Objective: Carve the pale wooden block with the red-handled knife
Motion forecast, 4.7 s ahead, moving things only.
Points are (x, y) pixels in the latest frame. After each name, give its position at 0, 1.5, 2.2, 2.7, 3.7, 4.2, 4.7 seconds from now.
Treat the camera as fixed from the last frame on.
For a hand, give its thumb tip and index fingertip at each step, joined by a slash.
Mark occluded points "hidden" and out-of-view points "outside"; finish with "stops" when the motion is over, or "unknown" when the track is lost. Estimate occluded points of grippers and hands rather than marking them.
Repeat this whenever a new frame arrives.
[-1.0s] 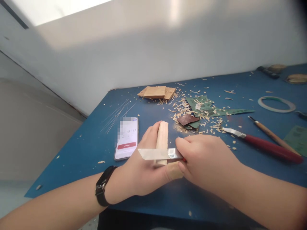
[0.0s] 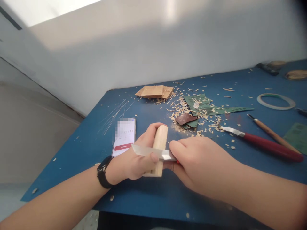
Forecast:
pale wooden block: (158, 151) (158, 154) (156, 157) (159, 152) (154, 154) (151, 167) (155, 161)
red-handled knife with a long straight blade: (168, 155) (171, 149) (169, 154) (172, 146) (172, 135) (172, 150) (175, 139)
left hand: (162, 157)/(168, 129) (161, 139)/(166, 137) (162, 148)/(165, 142) (163, 137)/(164, 138) (159, 125)/(161, 139) (167, 150)/(164, 150) (161, 128)/(159, 142)
right hand: (168, 158)/(174, 162) (167, 157)/(182, 160) (163, 159)/(181, 164) (168, 153)/(182, 156) (154, 152)/(180, 148) (158, 164)/(177, 158) (160, 151)/(186, 153)

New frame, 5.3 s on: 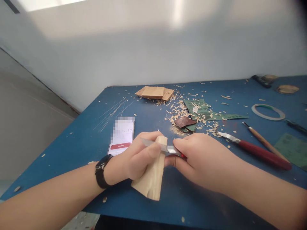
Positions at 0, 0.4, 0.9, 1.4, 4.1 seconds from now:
pale wooden block: (154, 171) (154, 163) (148, 172) (154, 170) (146, 178)
red-handled knife with a long straight blade: (172, 151) (171, 145) (169, 152) (171, 149) (173, 160)
left hand: (165, 142)/(159, 155) (163, 132)/(156, 149) (160, 144)/(159, 154) (163, 134)/(159, 153) (172, 162)/(159, 153)
right hand: (165, 157)/(183, 162) (161, 152)/(181, 158) (159, 160)/(178, 164) (170, 155)/(184, 160) (169, 161)/(176, 173)

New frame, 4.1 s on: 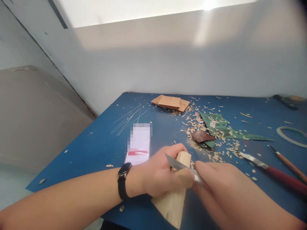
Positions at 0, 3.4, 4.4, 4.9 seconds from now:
pale wooden block: (176, 193) (182, 192) (183, 193) (179, 190)
red-handled knife with a long straight blade: (196, 176) hidden (194, 179) (196, 164)
left hand: (209, 181)/(184, 167) (203, 174)/(191, 167) (207, 175)/(191, 169) (190, 153)/(184, 169)

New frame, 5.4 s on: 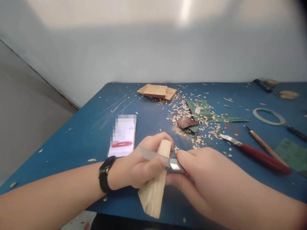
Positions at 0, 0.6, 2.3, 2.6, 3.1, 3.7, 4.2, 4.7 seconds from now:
pale wooden block: (156, 181) (160, 173) (156, 176) (159, 177) (157, 172) (155, 180) (156, 175) (151, 178)
red-handled knife with a long straight blade: (177, 153) (177, 156) (173, 155) (175, 155) (175, 147) (174, 161) (174, 149) (174, 154)
left hand: (175, 164)/(171, 155) (175, 147)/(164, 154) (171, 146)/(167, 156) (178, 150)/(168, 158) (171, 137)/(165, 154) (175, 150)/(169, 162) (172, 138)/(166, 156) (169, 147)/(167, 158)

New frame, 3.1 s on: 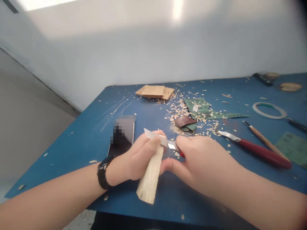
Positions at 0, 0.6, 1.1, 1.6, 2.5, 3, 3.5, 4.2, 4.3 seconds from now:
pale wooden block: (152, 171) (149, 178) (151, 173) (146, 176) (146, 177) (151, 172) (148, 174) (150, 178) (150, 179)
red-handled knife with a long straight blade: (172, 146) (171, 159) (171, 147) (171, 153) (169, 152) (170, 147) (171, 145) (172, 149) (173, 146)
left hand: (164, 136)/(161, 153) (166, 148)/(165, 160) (166, 136)/(162, 155) (163, 146)/(163, 156) (161, 140)/(163, 155) (167, 137)/(161, 155) (163, 133)/(160, 158) (171, 139)/(160, 165) (166, 137)/(158, 165)
right hand: (159, 160)/(180, 161) (160, 167)/(175, 170) (165, 158)/(180, 161) (152, 167)/(178, 170) (152, 165)/(178, 170) (161, 153)/(179, 159) (157, 156)/(179, 161) (167, 155)/(182, 162) (166, 154)/(181, 160)

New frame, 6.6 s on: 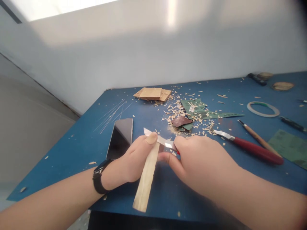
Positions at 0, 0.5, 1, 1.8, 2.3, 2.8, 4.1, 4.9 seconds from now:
pale wooden block: (148, 179) (149, 182) (150, 174) (146, 185) (147, 184) (149, 184) (146, 172) (144, 177)
red-handled knife with a long straight blade: (170, 144) (170, 154) (170, 147) (168, 160) (170, 158) (171, 162) (166, 155) hidden
right hand: (164, 151)/(178, 159) (169, 159)/(180, 169) (169, 152)/(181, 162) (166, 164)/(173, 165) (171, 161)/(180, 166) (174, 163)/(181, 170) (158, 163)/(173, 163) unknown

